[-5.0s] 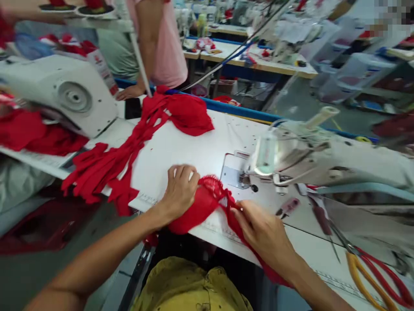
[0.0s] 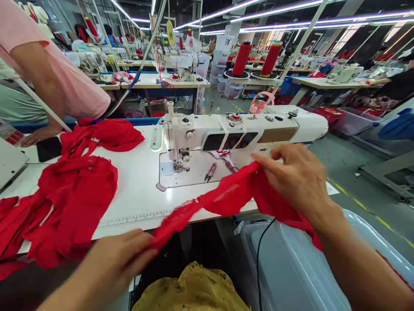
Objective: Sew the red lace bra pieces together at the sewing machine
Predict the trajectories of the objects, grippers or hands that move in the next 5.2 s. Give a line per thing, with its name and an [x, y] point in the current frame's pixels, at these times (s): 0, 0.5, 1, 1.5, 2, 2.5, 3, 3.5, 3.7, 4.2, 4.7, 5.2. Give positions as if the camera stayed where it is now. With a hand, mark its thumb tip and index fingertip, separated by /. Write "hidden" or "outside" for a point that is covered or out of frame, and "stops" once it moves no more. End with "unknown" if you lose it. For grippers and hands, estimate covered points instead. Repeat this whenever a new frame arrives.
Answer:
red lace bra piece: [230, 194] [170, 194] [177, 192] [179, 196] [179, 196] [179, 196] [182, 200] [172, 208] [175, 205] [175, 206] [179, 205] [179, 202]
left hand: [155, 252]/[151, 259] [220, 244]/[224, 240] [170, 203]/[171, 191] [170, 208]/[175, 188] [169, 210]/[174, 188] [169, 209]/[174, 188] [146, 227]/[154, 217] [134, 179]/[140, 176] [169, 203]/[175, 193] [174, 220]/[184, 207] [178, 201]/[178, 199] [168, 200]/[176, 198]
right hand: [268, 159]/[256, 158] [155, 193]/[129, 189] [198, 196]/[188, 191] [192, 215]/[181, 186] [193, 217]/[181, 185] [192, 215]/[180, 185] [231, 212]/[216, 205] [216, 188]/[210, 188] [207, 192]/[199, 185] [240, 176]/[227, 166] [193, 195]/[184, 192] [191, 193]/[182, 191]

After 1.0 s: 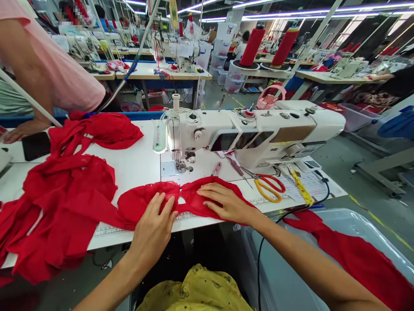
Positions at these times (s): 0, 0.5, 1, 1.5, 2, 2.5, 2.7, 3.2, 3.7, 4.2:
red lace bra piece: [181, 197] [182, 199] [183, 199] [183, 200] [187, 206] [177, 214] [179, 211] [179, 211] [183, 211] [183, 208]
left hand: [174, 209]/[175, 195] [174, 213]/[178, 191] [173, 216]/[177, 191] [172, 214]/[177, 191] [148, 237]/[157, 225] [133, 183]/[140, 179] [173, 210]/[180, 198] [179, 226]/[189, 212] [183, 206]/[182, 203] [172, 206]/[181, 203]
right hand: [205, 201]/[194, 195] [198, 221]/[185, 189] [199, 223]/[185, 188] [198, 221]/[184, 188] [241, 219]/[225, 212] [223, 191]/[216, 190] [214, 195]/[204, 187] [250, 179]/[235, 167] [198, 199]/[188, 196] [196, 197]/[187, 195]

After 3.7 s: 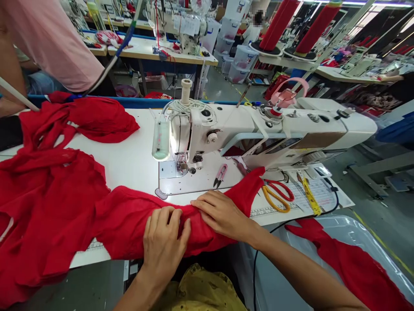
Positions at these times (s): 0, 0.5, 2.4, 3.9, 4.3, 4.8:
red lace bra piece: [184, 223] [185, 221] [9, 156] [139, 177] [140, 176] [137, 179]
left hand: [183, 217]/[183, 214] [171, 219]/[182, 215] [89, 199]/[109, 197] [176, 199]/[174, 188] [178, 195]/[177, 184] [179, 198]/[177, 185]
right hand: [202, 210]/[190, 205] [200, 208]/[189, 205] [109, 173]/[107, 175] [185, 192]/[177, 191] [190, 188]/[180, 189] [194, 189]/[183, 188]

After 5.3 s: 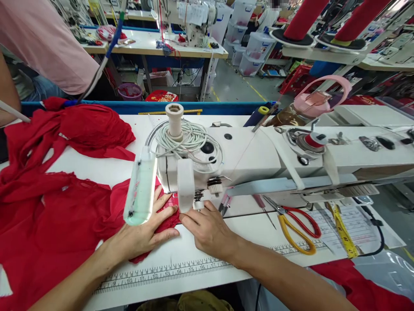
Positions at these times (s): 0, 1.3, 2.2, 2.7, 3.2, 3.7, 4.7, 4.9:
red lace bra piece: [123, 209] [123, 204] [125, 203] [122, 200] [120, 190] [122, 191] [118, 185] [115, 187]
left hand: [173, 230]/[173, 209] [168, 207]/[168, 211] [175, 229]/[178, 211] [173, 224]/[176, 205] [170, 213]/[171, 199] [174, 216]/[176, 201] [160, 207]/[168, 201] [163, 205]/[168, 202]
right hand: [194, 220]/[183, 221] [180, 206]/[180, 208] [188, 216]/[186, 219] [195, 212]/[186, 215] [196, 210]/[194, 216] [193, 203]/[195, 211] [195, 204]/[194, 210] [201, 196]/[193, 193]

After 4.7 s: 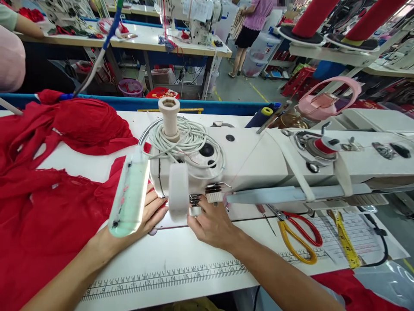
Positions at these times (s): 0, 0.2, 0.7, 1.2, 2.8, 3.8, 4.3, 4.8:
red lace bra piece: [111, 186] [108, 189] [104, 197] [117, 205] [171, 256] [172, 248] [175, 249] [171, 258]
left hand: [156, 210]/[165, 203] [158, 207]/[164, 204] [167, 206]/[170, 198] [139, 248]/[149, 230] outside [160, 266]/[166, 231] [159, 276]/[168, 225] [158, 272]/[173, 241]
right hand: [193, 208]/[191, 214] [199, 200]/[190, 196] [198, 201]/[190, 198] [180, 213]/[158, 208] outside/[249, 291] [198, 284]/[181, 236] [202, 286]/[177, 232] [189, 274]/[171, 244]

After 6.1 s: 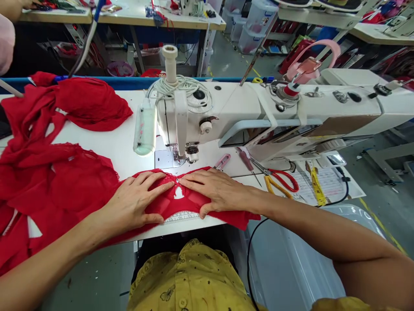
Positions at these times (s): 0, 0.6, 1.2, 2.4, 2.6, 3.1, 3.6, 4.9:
red lace bra piece: [179, 196] [179, 196] [177, 200] [166, 196] stops
left hand: [163, 213]/[174, 182] [163, 215]/[174, 183] [157, 234]/[157, 210] [148, 217]/[161, 205] [155, 204]/[163, 193] [152, 207]/[164, 195] [148, 214]/[162, 189] [145, 216]/[162, 189]
right hand: [194, 218]/[179, 182] [195, 218]/[178, 183] [225, 227]/[216, 213] [196, 207]/[178, 204] [178, 204]/[166, 198] [183, 207]/[169, 191] [185, 209]/[169, 188] [184, 212]/[168, 187]

